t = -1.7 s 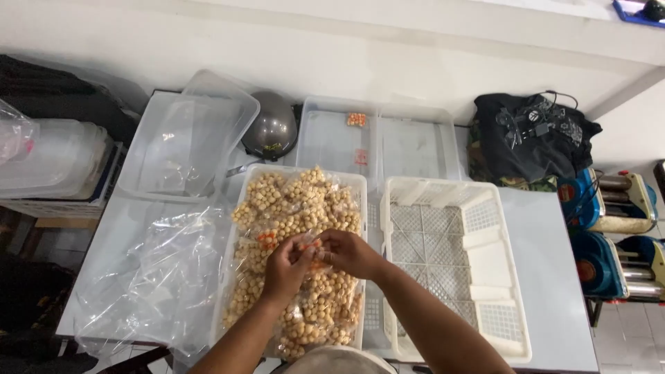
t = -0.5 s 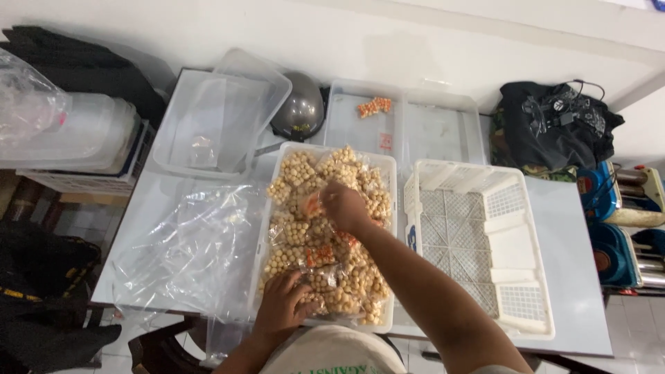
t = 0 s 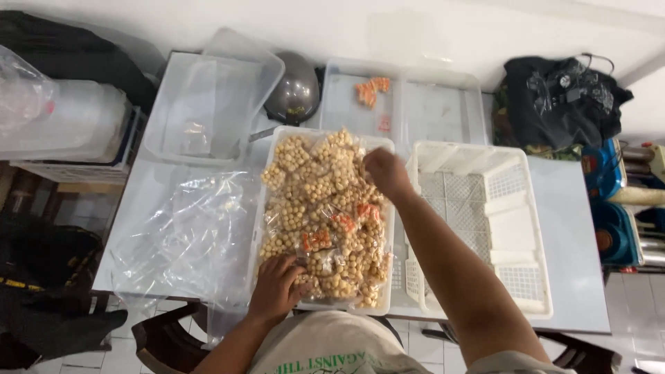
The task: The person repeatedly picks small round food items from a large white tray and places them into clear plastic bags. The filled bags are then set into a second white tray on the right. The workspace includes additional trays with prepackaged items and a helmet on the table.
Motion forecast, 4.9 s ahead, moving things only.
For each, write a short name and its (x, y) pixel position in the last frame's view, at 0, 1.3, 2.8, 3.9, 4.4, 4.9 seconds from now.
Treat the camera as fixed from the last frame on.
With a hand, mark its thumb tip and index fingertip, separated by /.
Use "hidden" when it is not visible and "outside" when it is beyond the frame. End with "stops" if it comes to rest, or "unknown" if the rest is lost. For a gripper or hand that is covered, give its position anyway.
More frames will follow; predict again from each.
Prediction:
orange snack packet: (344, 222) (356, 214) (383, 97) stops
orange snack packet: (368, 212) hidden (393, 125) (385, 114) stops
orange snack packet: (315, 241) hidden hidden (345, 226) (338, 226) (358, 192)
left hand: (311, 284)/(304, 271) (358, 223)/(350, 210) (324, 239)/(323, 212) (335, 186)/(341, 171) (303, 154)/(311, 157) (301, 209)/(305, 211)
right hand: (371, 161)/(365, 166) (368, 223)/(351, 203) (384, 159)/(401, 145) (357, 246)/(357, 243) (335, 241)/(345, 222) (377, 185)/(371, 190)

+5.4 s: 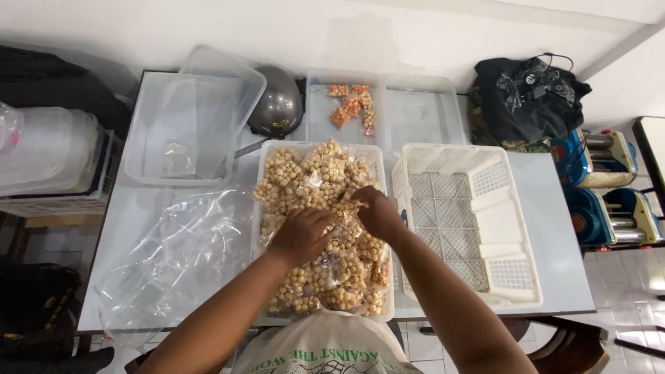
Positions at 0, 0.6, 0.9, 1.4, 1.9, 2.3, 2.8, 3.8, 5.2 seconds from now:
orange snack packet: hidden hidden hidden (346, 197) (353, 125) stops
orange snack packet: hidden hidden hidden hidden hidden hidden hidden (310, 236) (333, 102)
left hand: (331, 236)/(334, 222) (338, 209)/(336, 201) (347, 218)/(346, 199) (343, 201)/(342, 187) (341, 300)/(346, 269) (331, 258)/(334, 259) (306, 322)/(315, 288) (291, 280)/(289, 249) (291, 282)/(291, 251)
right hand: (355, 209)/(350, 195) (369, 207)/(364, 187) (362, 207)/(355, 185) (359, 192)/(352, 165) (370, 189)/(368, 183) (361, 276)/(356, 252) (346, 291)/(342, 267) (307, 247)/(307, 234) (341, 222)/(341, 204)

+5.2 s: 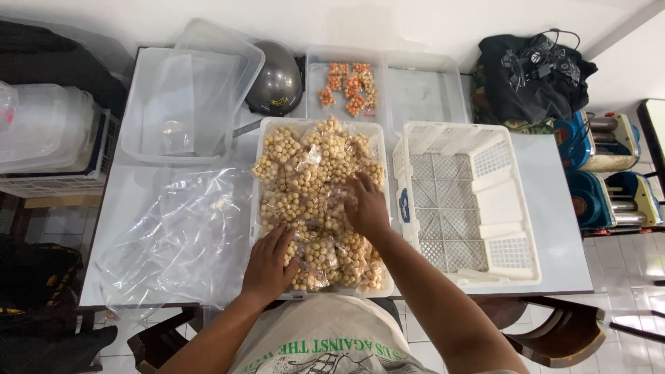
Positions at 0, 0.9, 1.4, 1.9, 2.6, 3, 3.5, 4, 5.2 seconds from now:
orange snack packet: hidden (349, 135) (344, 104) stops
orange snack packet: hidden hidden hidden hidden (368, 186) (378, 174) (333, 76) stops
left hand: (295, 257)/(294, 227) (308, 251)/(302, 221) (317, 207)/(308, 172) (316, 204)/(307, 171) (316, 207)/(308, 173) (318, 206)/(309, 172) (282, 224)/(267, 189) (318, 260)/(322, 225) (352, 250)/(363, 223)
right hand: (345, 199)/(344, 182) (360, 127)/(361, 134) (375, 110)/(372, 110) (369, 150)/(371, 151) (369, 192)/(368, 164) (384, 166)/(383, 166) (352, 199)/(353, 184) (358, 255)/(358, 215) (364, 187)/(372, 176)

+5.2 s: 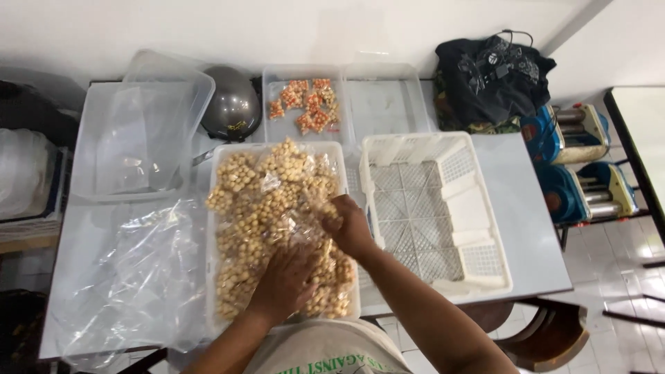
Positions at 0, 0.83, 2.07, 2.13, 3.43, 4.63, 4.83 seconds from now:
beige snack packet: (323, 207) (393, 82) stops
beige snack packet: hidden (344, 202) (403, 91) stops
beige snack packet: hidden hidden (312, 223) (313, 224) (382, 110) stops
beige snack packet: hidden hidden hidden hidden (333, 169) (377, 82) (377, 82)
left hand: (313, 283)/(320, 254) (350, 205)/(341, 194) (334, 222)/(324, 205) (334, 226)/(325, 205) (351, 172)/(337, 153) (289, 160)/(283, 159) (279, 160)/(271, 144)
right hand: (319, 216)/(328, 203) (358, 205)/(346, 194) (391, 130)/(390, 128) (388, 129)/(394, 125) (354, 167)/(349, 155) (341, 165)/(333, 159) (320, 159)/(304, 141)

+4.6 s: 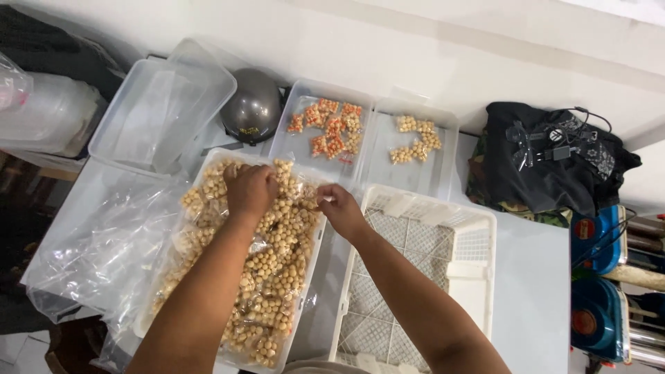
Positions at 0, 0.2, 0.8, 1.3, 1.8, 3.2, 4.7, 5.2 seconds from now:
orange snack packet: hidden hidden (302, 164) (317, 153) stops
beige snack packet: hidden hidden hidden hidden (321, 153) (397, 131) stops
beige snack packet: hidden hidden hidden (241, 198) (227, 193) (429, 171) stops
beige snack packet: hidden hidden hidden hidden hidden (297, 197) (412, 167) (412, 167)
left hand: (273, 177)/(270, 174) (261, 175)/(258, 157) (256, 205)/(250, 180) (253, 183)/(254, 190) (237, 185)/(236, 199) (291, 205)/(293, 198) (286, 201)/(290, 195) (311, 189)/(314, 188)
right hand: (319, 201)/(315, 191) (302, 187)/(291, 164) (302, 165)/(306, 165) (293, 180)/(287, 156) (319, 155)/(321, 155) (306, 208)/(306, 182) (396, 150)/(403, 156) (319, 195)/(324, 179)

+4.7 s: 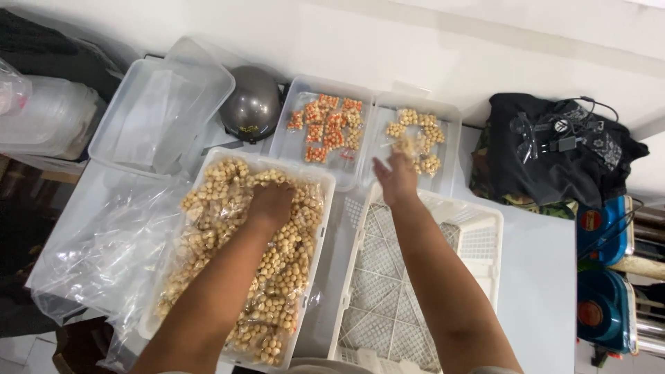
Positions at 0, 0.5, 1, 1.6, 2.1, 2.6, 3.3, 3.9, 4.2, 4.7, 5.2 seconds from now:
beige snack packet: hidden (320, 192) (419, 147) (419, 147) (419, 147) (419, 147) hidden hidden hidden hidden hidden
beige snack packet: (195, 202) (195, 202) (192, 205) (282, 198) (352, 167) (412, 152) (412, 152) (412, 152) hidden hidden hidden
orange snack packet: hidden hidden hidden (219, 190) (219, 190) (221, 177) (336, 121) stops
beige snack packet: hidden hidden hidden hidden hidden hidden (238, 197) (324, 216) (409, 158) stops
beige snack packet: hidden hidden hidden hidden hidden hidden hidden hidden (292, 207) (304, 207) (415, 156)
left hand: (285, 203)/(289, 196) (309, 191)/(313, 190) (191, 202)/(179, 187) (275, 209)/(272, 199) (284, 204)/(289, 189) (227, 177)/(222, 170) (243, 206)/(227, 195) (317, 246)/(322, 229) (305, 232)/(298, 213) (298, 217)/(300, 200) (289, 235)/(286, 216)
right hand: (395, 149)/(402, 155) (318, 196)/(322, 180) (400, 168)/(405, 164) (308, 209)/(307, 193) (359, 175)/(356, 175) (376, 188)/(371, 184) (336, 170)/(333, 172) (334, 206)/(331, 202) (404, 175)/(409, 172) (336, 215)/(335, 207) (398, 179)/(397, 178)

